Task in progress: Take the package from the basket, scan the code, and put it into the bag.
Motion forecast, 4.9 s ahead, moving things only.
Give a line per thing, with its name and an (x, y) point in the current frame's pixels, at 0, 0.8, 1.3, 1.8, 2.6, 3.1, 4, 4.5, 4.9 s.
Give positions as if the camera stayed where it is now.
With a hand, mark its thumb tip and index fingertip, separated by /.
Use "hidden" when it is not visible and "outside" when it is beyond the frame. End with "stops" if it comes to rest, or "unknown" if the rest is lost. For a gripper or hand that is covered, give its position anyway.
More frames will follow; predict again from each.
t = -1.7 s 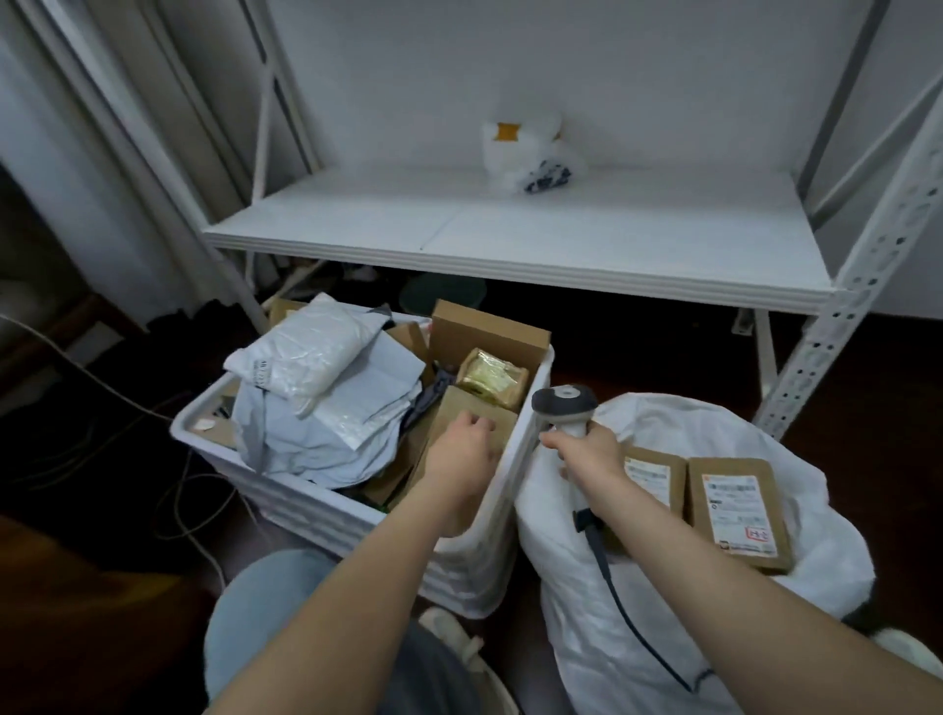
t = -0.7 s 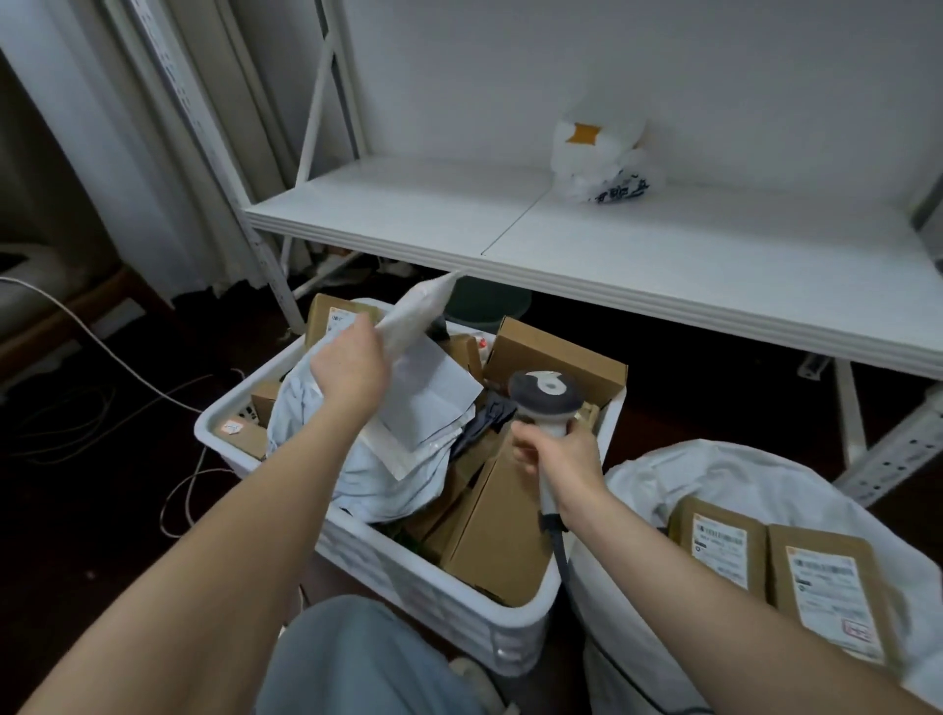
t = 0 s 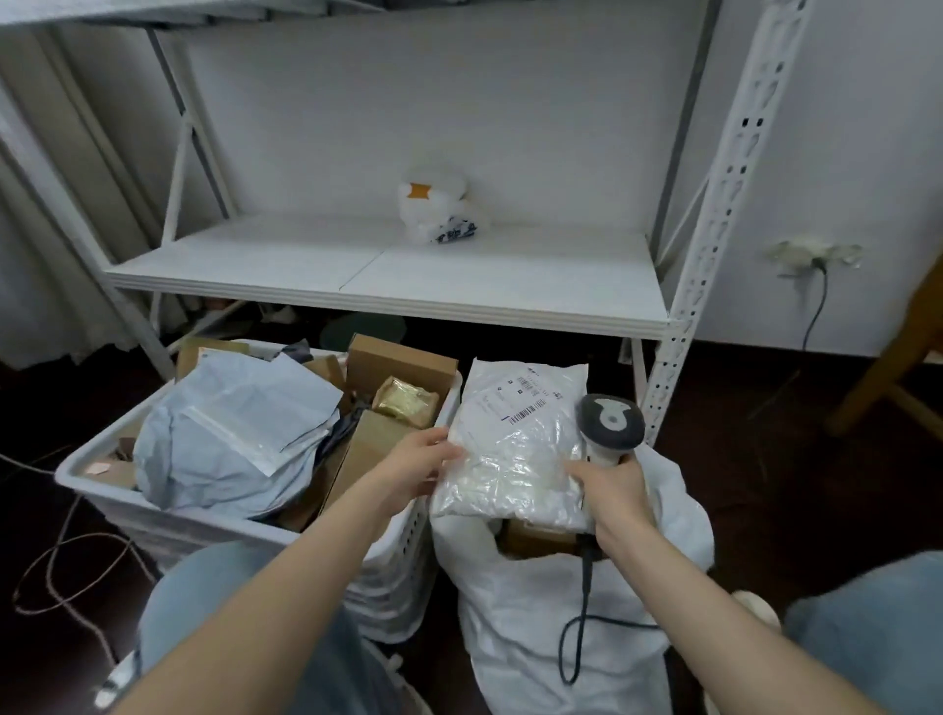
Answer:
handheld barcode scanner: (606, 450) (618, 461) (618, 512) (638, 508) (587, 568) (585, 572) (612, 527) (624, 489) (633, 506)
shiny white plastic package: (514, 441) (508, 452) (553, 459) (560, 482) (543, 466) (549, 470) (547, 430) (565, 492) (582, 478)
left hand: (462, 451)/(465, 440) (454, 447)/(447, 448) (501, 498)/(497, 483) (502, 480)/(496, 485) (487, 490)/(478, 483) (487, 491)/(478, 485) (478, 445)/(468, 435) (508, 502)/(517, 506) (513, 485)/(513, 488)
right hand: (566, 458)/(591, 438) (591, 480)/(601, 463) (574, 503)/(592, 502) (598, 513)/(623, 502) (557, 582)/(564, 589) (556, 590)/(563, 594) (578, 533)/(582, 532) (600, 496)/(609, 493) (610, 512)/(614, 516)

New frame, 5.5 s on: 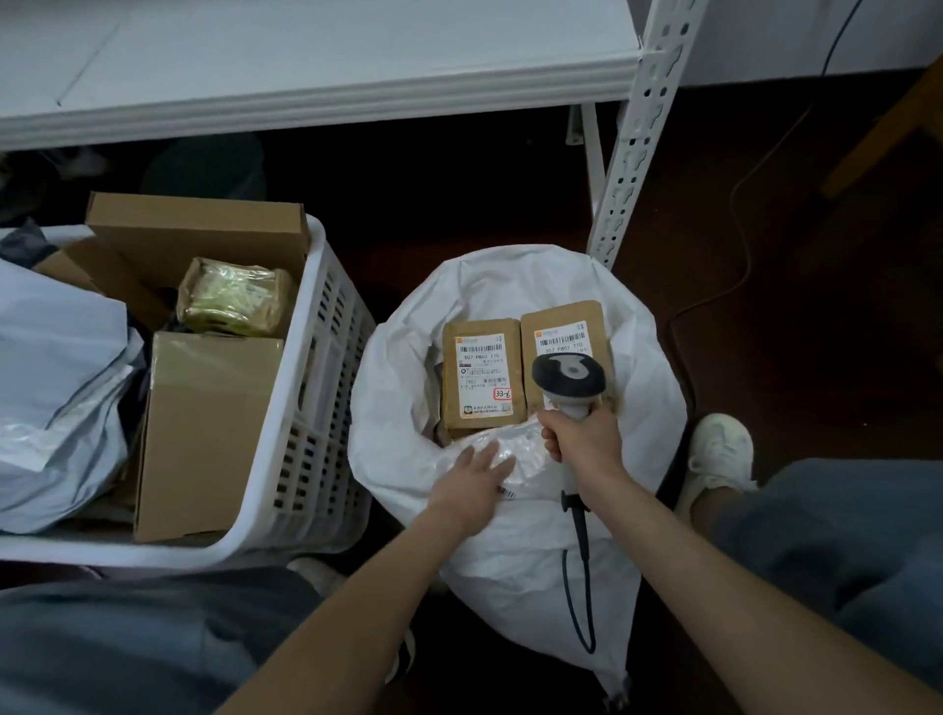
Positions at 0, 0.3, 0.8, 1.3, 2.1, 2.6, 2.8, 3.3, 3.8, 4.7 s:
handheld barcode scanner: (570, 405) (564, 405) (407, 378) (188, 369) (242, 321) (487, 350) (541, 350) (581, 385) (519, 560) (513, 567)
shiny white plastic package: (508, 458) (510, 458) (463, 537) stops
small grey mailer with 060 label: (52, 339) (52, 339) (52, 339) (45, 323) (103, 289) (337, 393) (373, 388) (391, 387) (381, 403) (380, 412)
left hand: (484, 489)/(511, 454) (473, 465)/(489, 434) (328, 412)/(331, 367) (56, 383)/(27, 355) outside (176, 323)/(220, 336) (200, 346)/(223, 327) (306, 402)/(312, 393) (321, 416)/(323, 413) (328, 418)/(328, 410)
right hand: (542, 415)/(545, 416) (533, 415)/(539, 414) (374, 401)/(379, 407) (146, 394)/(168, 394) (165, 348)/(214, 318) (421, 398)/(438, 374) (476, 390)/(493, 358) (507, 404)/(527, 390) (451, 568)/(458, 605) (452, 577)/(464, 624)

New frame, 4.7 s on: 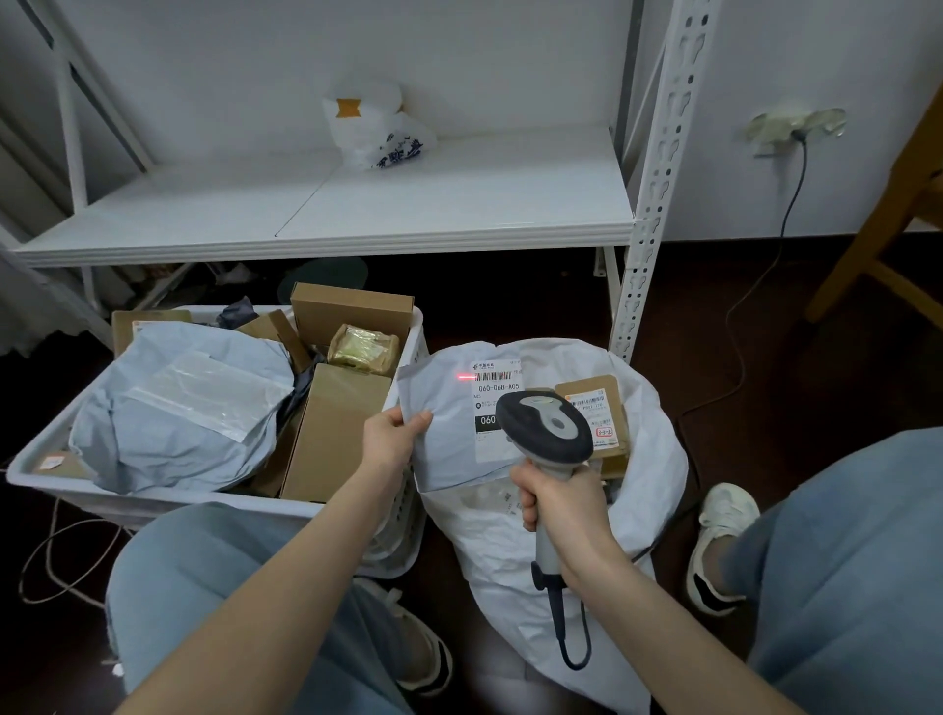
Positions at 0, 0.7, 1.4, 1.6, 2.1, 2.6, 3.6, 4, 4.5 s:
handheld barcode scanner: (550, 464) (583, 427) (527, 402) (430, 374) (363, 392) (422, 337) (535, 469) (542, 474) (537, 477)
small grey mailer with 060 label: (461, 414) (479, 403) (490, 430) stops
flat white plastic packet: (206, 395) (206, 395) (206, 395) (206, 395) (211, 381) (303, 334) (483, 421) stops
left hand: (429, 414)/(426, 413) (444, 399)/(445, 402) (434, 393)/(426, 380) (364, 383)/(352, 361) (228, 404)/(240, 394) (262, 294)/(273, 304) (459, 419)/(463, 427) stops
right hand: (513, 477)/(521, 488) (551, 431)/(554, 436) (502, 410)/(502, 407) (406, 388)/(408, 391) (341, 408)/(340, 409) (384, 347)/(397, 343) (496, 480)/(501, 490) (504, 486)/(508, 495) (500, 492)/(505, 505)

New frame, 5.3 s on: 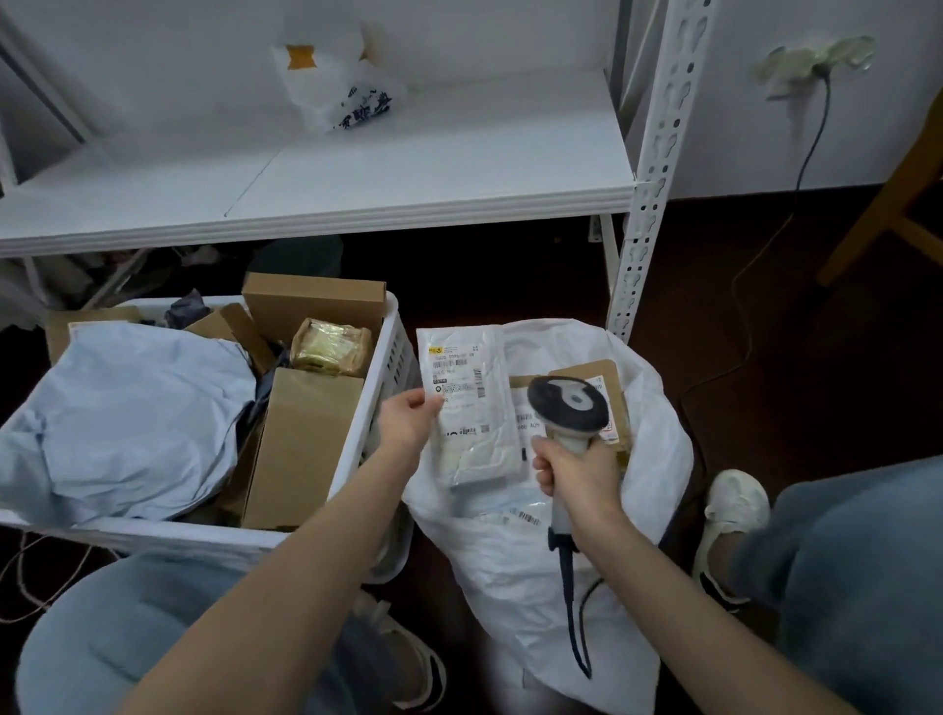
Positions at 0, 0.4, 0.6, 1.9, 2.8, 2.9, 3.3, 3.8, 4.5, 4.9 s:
handheld barcode scanner: (569, 436) (598, 420) (587, 423) (301, 376) (370, 395) (372, 401) (425, 292) (505, 326) (578, 339) (565, 404)
flat white plastic packet: (470, 405) (535, 425) (540, 428) (537, 430) (537, 430) (537, 430) (537, 430) (537, 430) (537, 430) hidden
large crumpled grey mailer: (125, 420) (125, 420) (125, 420) (167, 391) (326, 419) (327, 418) (341, 418) (407, 410) (427, 416) (453, 450)
left hand: (438, 399)/(444, 401) (512, 428)/(504, 406) (500, 427)/(488, 406) (88, 348)/(86, 349) (269, 402)/(231, 417) (259, 397)/(249, 406) (305, 340)/(302, 346) (339, 348)/(298, 285) (370, 359)/(370, 358) (400, 402)/(407, 403)
right hand: (532, 442)/(535, 446) (568, 423)/(572, 422) (559, 429)/(561, 430) (268, 383)/(277, 387) (335, 401)/(347, 393) (333, 409)/(351, 398) (379, 312)/(404, 286) (453, 345)/(475, 324) (520, 334)/(552, 328) (508, 418)/(523, 416)

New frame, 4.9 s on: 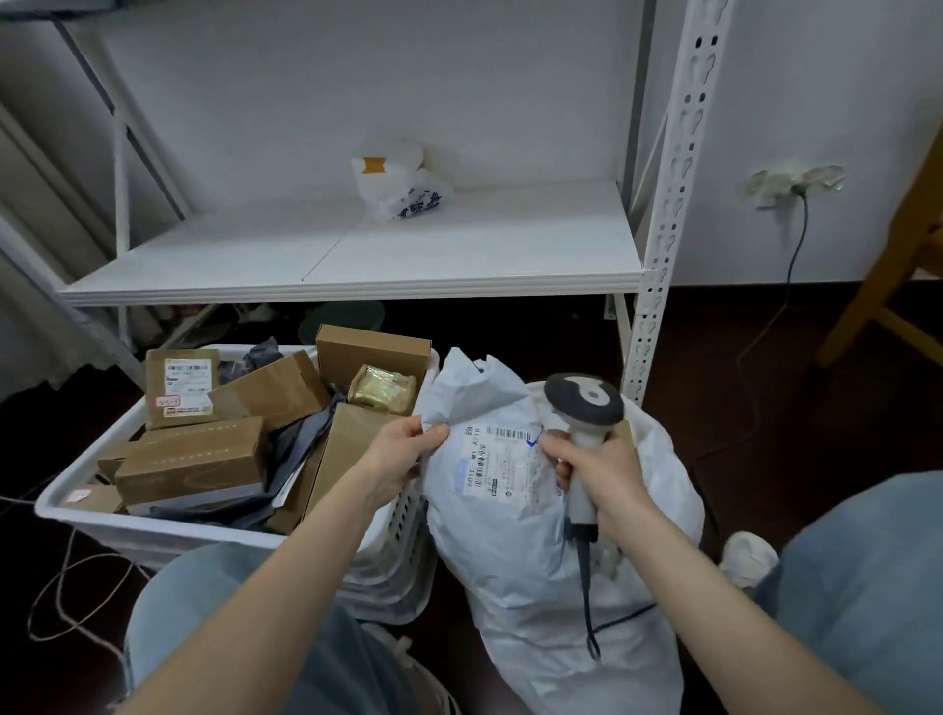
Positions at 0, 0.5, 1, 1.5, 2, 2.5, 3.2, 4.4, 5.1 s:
handheld barcode scanner: (585, 432) (614, 426) (561, 508) (555, 512) (623, 447) (602, 464) (459, 404) (446, 413) (471, 424)
large crumpled grey mailer: (494, 464) (501, 451) (482, 468) (478, 468) (536, 446) (548, 479) (583, 481) stops
flat cardboard box with barcode label: (373, 351) (373, 351) (373, 351) (373, 351) (373, 351) (373, 351) (373, 351) (361, 410) (377, 416)
left hand: (448, 429)/(453, 431) (438, 416)/(439, 421) (438, 440)/(436, 449) (438, 438)/(426, 443) (497, 412)/(485, 397) (567, 529)/(565, 473) (402, 417)/(404, 402) (307, 453)/(305, 414) (314, 424)/(312, 428)
right hand: (539, 441)/(551, 442) (574, 423)/(586, 431) (525, 517)/(528, 524) (521, 523)/(524, 534) (595, 450)/(599, 453) (580, 467)/(581, 472) (436, 415)/(437, 419) (419, 402)/(422, 409) (440, 422)/(444, 420)

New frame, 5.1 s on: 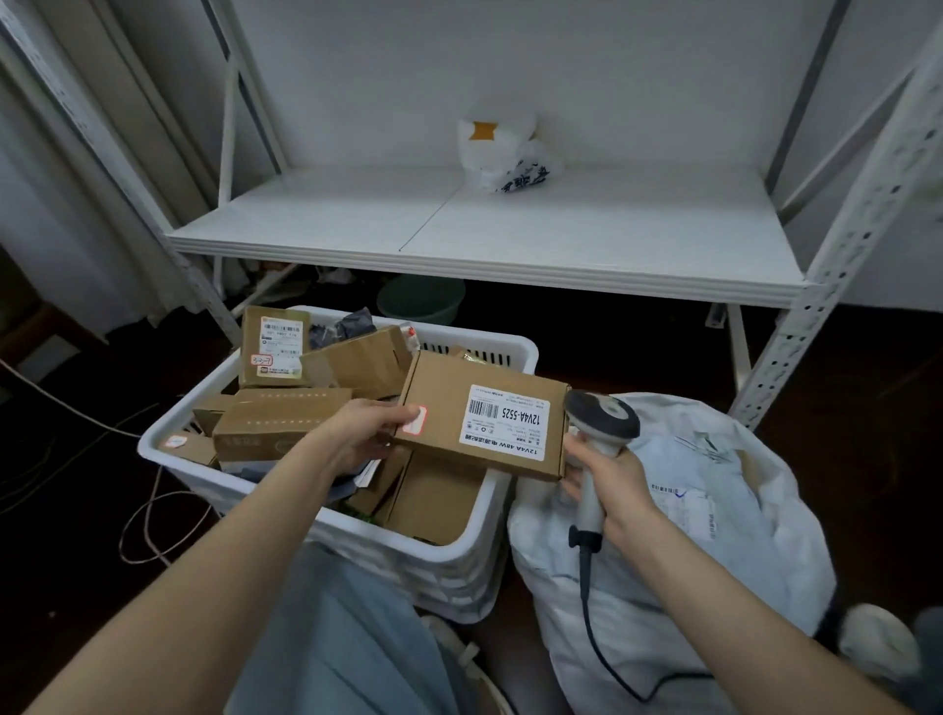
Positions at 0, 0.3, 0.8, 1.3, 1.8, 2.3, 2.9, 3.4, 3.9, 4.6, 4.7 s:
handheld barcode scanner: (598, 445) (660, 522) (700, 587) (713, 544) (733, 514) (709, 474) (494, 375) (480, 379) (572, 389) (718, 495) (724, 500)
flat cardboard box with barcode label: (483, 414) (553, 427) (591, 458) (634, 463) (654, 515) (672, 515) stops
taped brown cardboard box: (355, 363) (355, 363) (355, 363) (355, 363) (355, 363) (355, 363) (355, 363) (357, 370) (438, 350) (600, 415) (602, 416)
left hand: (420, 416)/(415, 418) (489, 450)/(473, 443) (534, 486)/(510, 469) (586, 467)/(558, 457) (668, 544)/(643, 493) (616, 503)/(611, 472) (411, 370)/(390, 343) (379, 353)/(388, 321) (419, 388)/(417, 338) (563, 447)/(555, 451) (573, 464)/(564, 462)
right hand: (563, 437)/(565, 434) (613, 519)/(619, 534) (652, 592)/(660, 612) (676, 551)/(676, 554) (699, 517)/(704, 517) (674, 474)/(672, 482) (468, 383)/(467, 391) (457, 383)/(457, 390) (536, 378)/(534, 385) (657, 493)/(678, 479) (666, 493)/(684, 483)

